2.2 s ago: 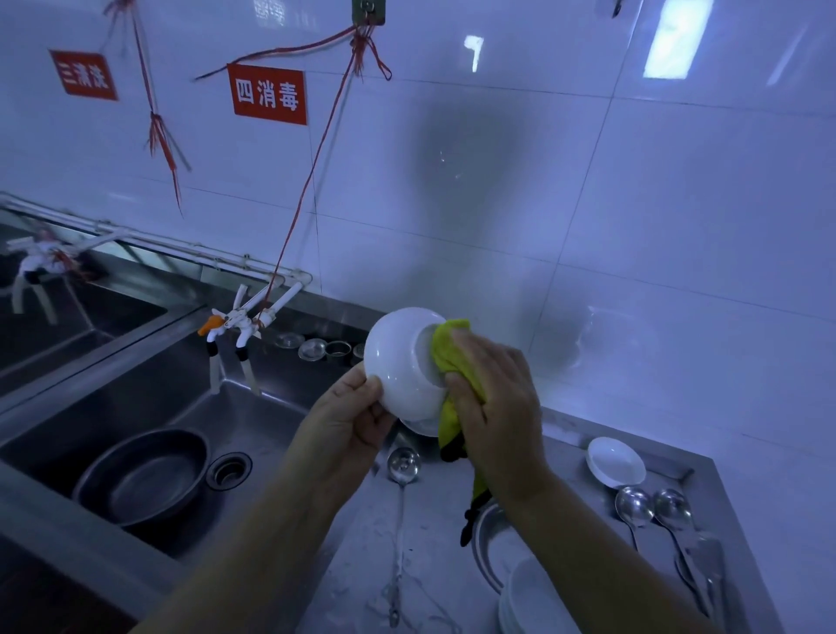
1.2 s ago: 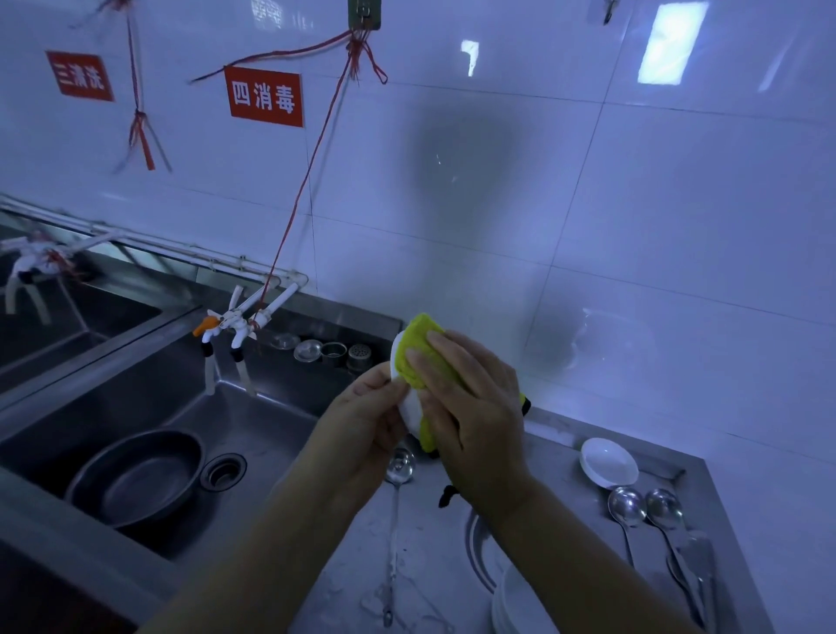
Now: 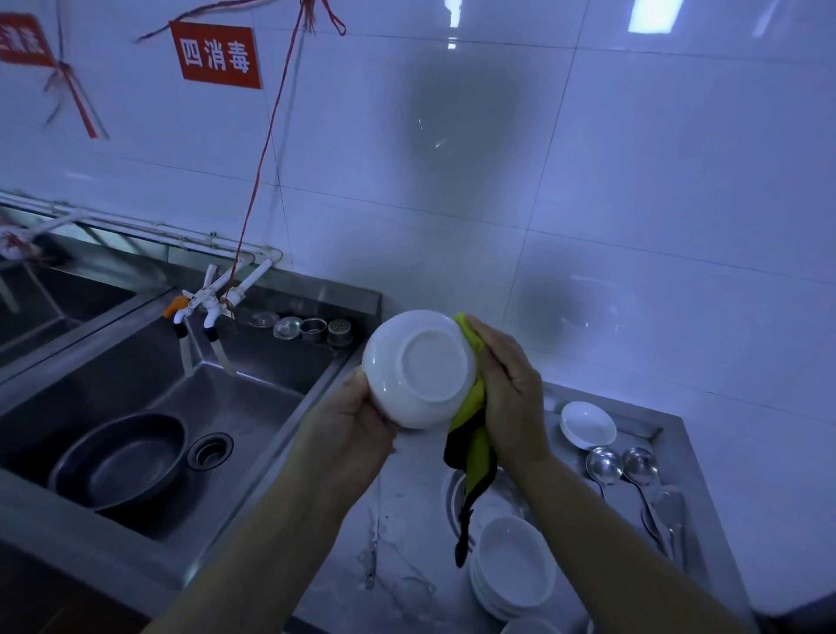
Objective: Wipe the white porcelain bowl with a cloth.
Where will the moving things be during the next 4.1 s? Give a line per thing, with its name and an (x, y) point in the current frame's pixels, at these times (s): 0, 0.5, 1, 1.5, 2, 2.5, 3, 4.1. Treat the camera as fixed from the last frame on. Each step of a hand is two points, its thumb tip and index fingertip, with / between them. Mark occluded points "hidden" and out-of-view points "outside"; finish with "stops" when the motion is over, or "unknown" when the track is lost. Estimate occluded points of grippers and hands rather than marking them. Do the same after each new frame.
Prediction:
yellow-green cloth with black trim: (473, 425) (505, 429) (655, 585) outside outside (700, 611) (692, 540) (493, 507)
white porcelain bowl: (419, 369) (452, 399) (539, 546) outside outside outside stops
small white porcelain bowl: (588, 425) (588, 425) (588, 425) (588, 425) (588, 425) (588, 425) (588, 425) (388, 442)
left hand: (375, 366)/(402, 349) (426, 382)/(447, 386) (528, 545)/(527, 561) outside outside (605, 478)/(613, 472) (585, 435)/(578, 443) (384, 477)/(369, 444)
right hand: (478, 349)/(462, 322) (495, 359)/(469, 341) (670, 506)/(655, 475) (748, 629)/(736, 586) outside/(728, 597) (714, 544)/(702, 516) (691, 500)/(691, 474) (495, 444)/(485, 423)

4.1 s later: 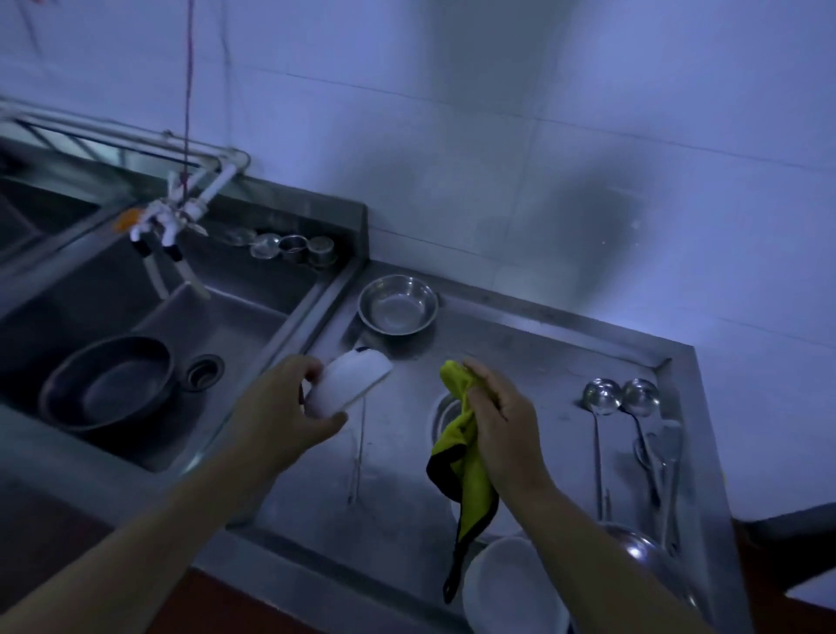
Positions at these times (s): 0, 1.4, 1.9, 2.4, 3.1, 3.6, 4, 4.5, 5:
yellow-green cloth with black trim: (462, 457) (250, 380) (268, 408) (277, 400) (372, 421) (532, 428) (833, 466) outside outside
small white porcelain bowl: (347, 382) (268, 354) (269, 393) (289, 381) (376, 406) (562, 423) (751, 426) outside outside
left hand: (342, 421)/(323, 385) (241, 336)/(247, 313) (252, 358)/(283, 328) (237, 356)/(287, 308) (338, 376)/(394, 325) (531, 396)/(561, 341) (733, 402)/(735, 350) outside outside
right hand: (470, 387)/(460, 363) (253, 404)/(259, 396) (282, 426)/(283, 418) (288, 427)/(285, 418) (392, 440)/(381, 432) (560, 473)/(532, 443) (675, 480)/(649, 421) outside outside

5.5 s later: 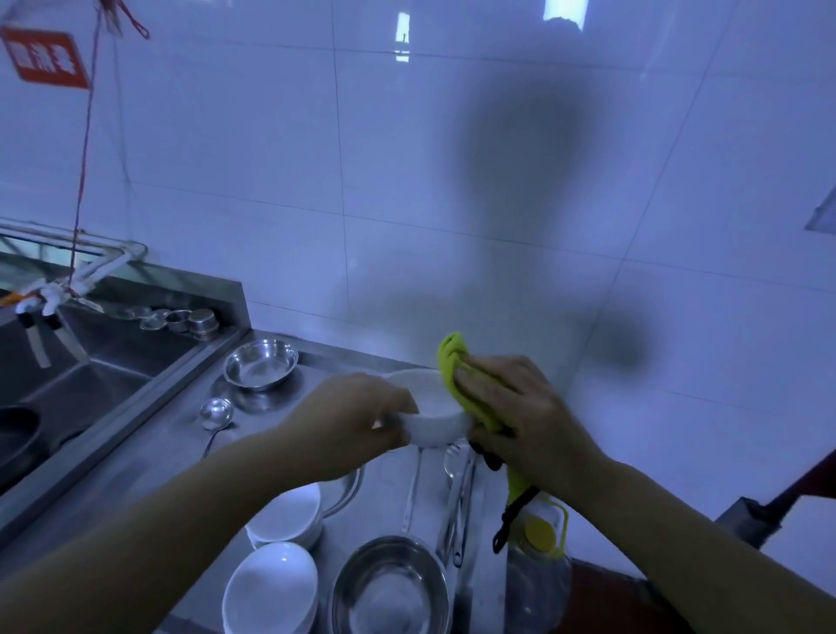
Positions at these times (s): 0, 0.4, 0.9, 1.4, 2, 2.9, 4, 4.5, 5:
yellow-green cloth with black trim: (470, 392) (448, 366) (511, 405) (494, 406) (460, 378) (433, 354) (491, 392) (471, 406) (494, 520)
small white porcelain bowl: (426, 407) (449, 345) (466, 382) (453, 365) (436, 339) (426, 331) (445, 372) (405, 380) (371, 497)
left hand: (409, 432)/(410, 422) (445, 390)/(456, 379) (449, 401)/(469, 388) (439, 380)/(448, 362) (406, 340)/(420, 326) (404, 335)/(414, 333) (399, 356)/(418, 356) (372, 349)/(386, 350) (356, 477)/(358, 483)
right hand: (466, 417)/(458, 366) (447, 410)/(435, 367) (497, 315)/(475, 310) (499, 315)/(475, 305) (475, 361)/(458, 337) (428, 377)/(420, 355) (496, 333)/(468, 307) (437, 351)/(431, 329) (504, 465)/(508, 449)

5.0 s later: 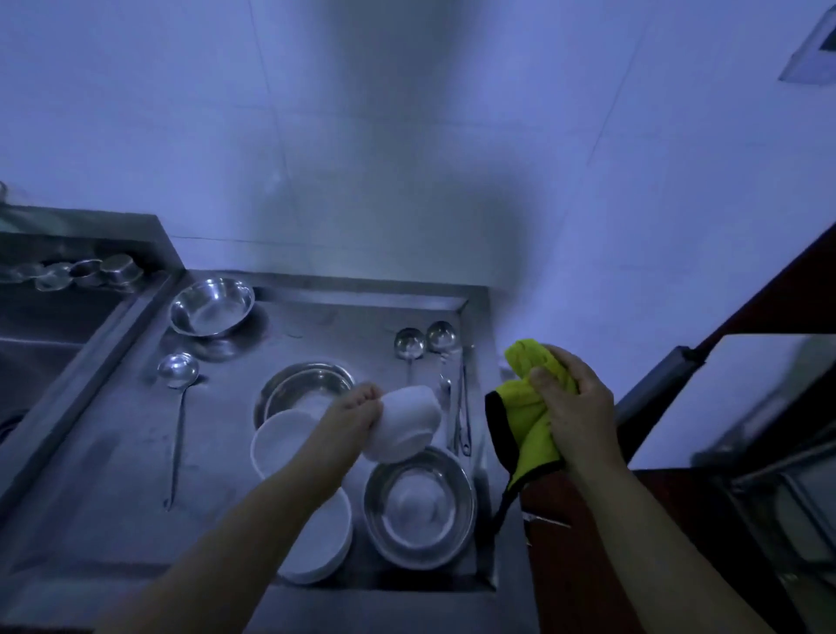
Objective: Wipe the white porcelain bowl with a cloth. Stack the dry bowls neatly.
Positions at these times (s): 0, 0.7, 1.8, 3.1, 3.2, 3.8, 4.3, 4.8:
yellow-green cloth with black trim: (525, 418) (523, 577) (466, 585) stops
small white porcelain bowl: (401, 424) (417, 501) (412, 502) (296, 375) (261, 368) (160, 329) (191, 297) (201, 308)
stainless steel basin: (419, 507) (419, 507) (411, 508) (295, 380) (260, 373) (166, 330) (196, 298) (207, 308)
left hand: (383, 408)/(387, 414) (405, 538)/(411, 537) (374, 459)/(380, 455) (227, 360)/(239, 350) (193, 354)/(203, 342) (105, 321)/(117, 309) (144, 289)/(157, 279) (152, 298)/(161, 299)
right hand: (532, 367)/(538, 352) (545, 527)/(555, 507) (478, 532)/(474, 508) (351, 356)/(347, 350) (315, 347)/(311, 344) (209, 302)/(211, 304) (229, 278)/(227, 288) (239, 288)/(235, 299)

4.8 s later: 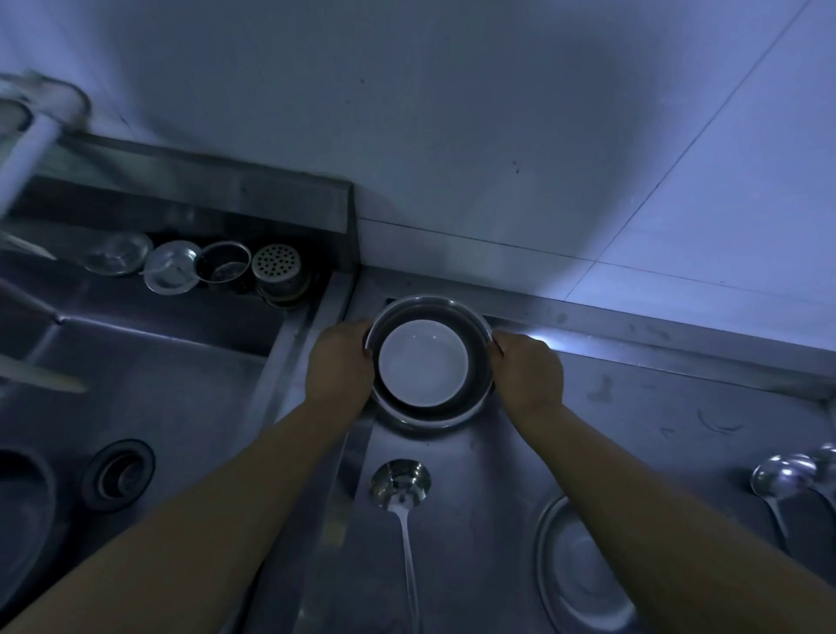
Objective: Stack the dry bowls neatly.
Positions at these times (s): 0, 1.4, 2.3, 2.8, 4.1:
stainless steel basin: (430, 362) (436, 400) stops
stack of white bowls: hidden outside outside (510, 493) (423, 345)
left hand: (359, 351)/(372, 353) outside outside (457, 512)/(463, 545) (387, 325)/(385, 354)
right hand: (497, 340)/(493, 363) outside outside (608, 518)/(589, 515) (465, 329)/(458, 361)

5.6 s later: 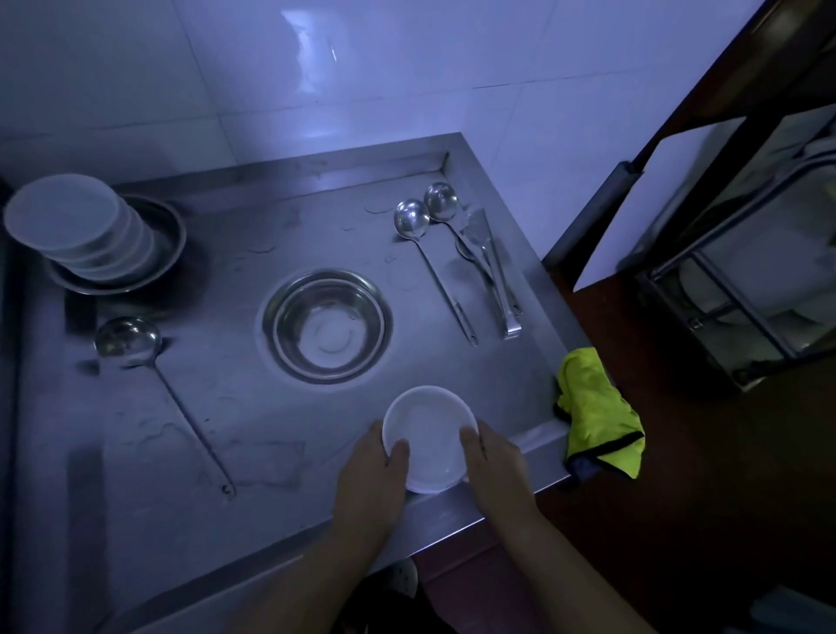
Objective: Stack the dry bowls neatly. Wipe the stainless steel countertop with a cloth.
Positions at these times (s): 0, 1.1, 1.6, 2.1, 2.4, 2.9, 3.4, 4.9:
yellow-green cloth with black trim: (600, 413) (600, 413) (600, 413) (600, 413) (600, 413) (600, 413) (579, 402) (345, 445)
white porcelain bowl: (430, 437) outside (7, 156) outside stops
stack of white bowls: (430, 442) (30, 176) (65, 197) stops
left hand: (400, 439)/(400, 419) outside outside outside outside (175, 271)/(168, 235) (487, 398)/(478, 362) (290, 407)/(285, 390)
right hand: (465, 426)/(454, 439) (35, 125)/(48, 167) (55, 136)/(71, 168) (29, 129)/(64, 180) (32, 124)/(52, 132) (291, 283)/(289, 271) (607, 407)/(606, 382) (360, 406)/(341, 379)

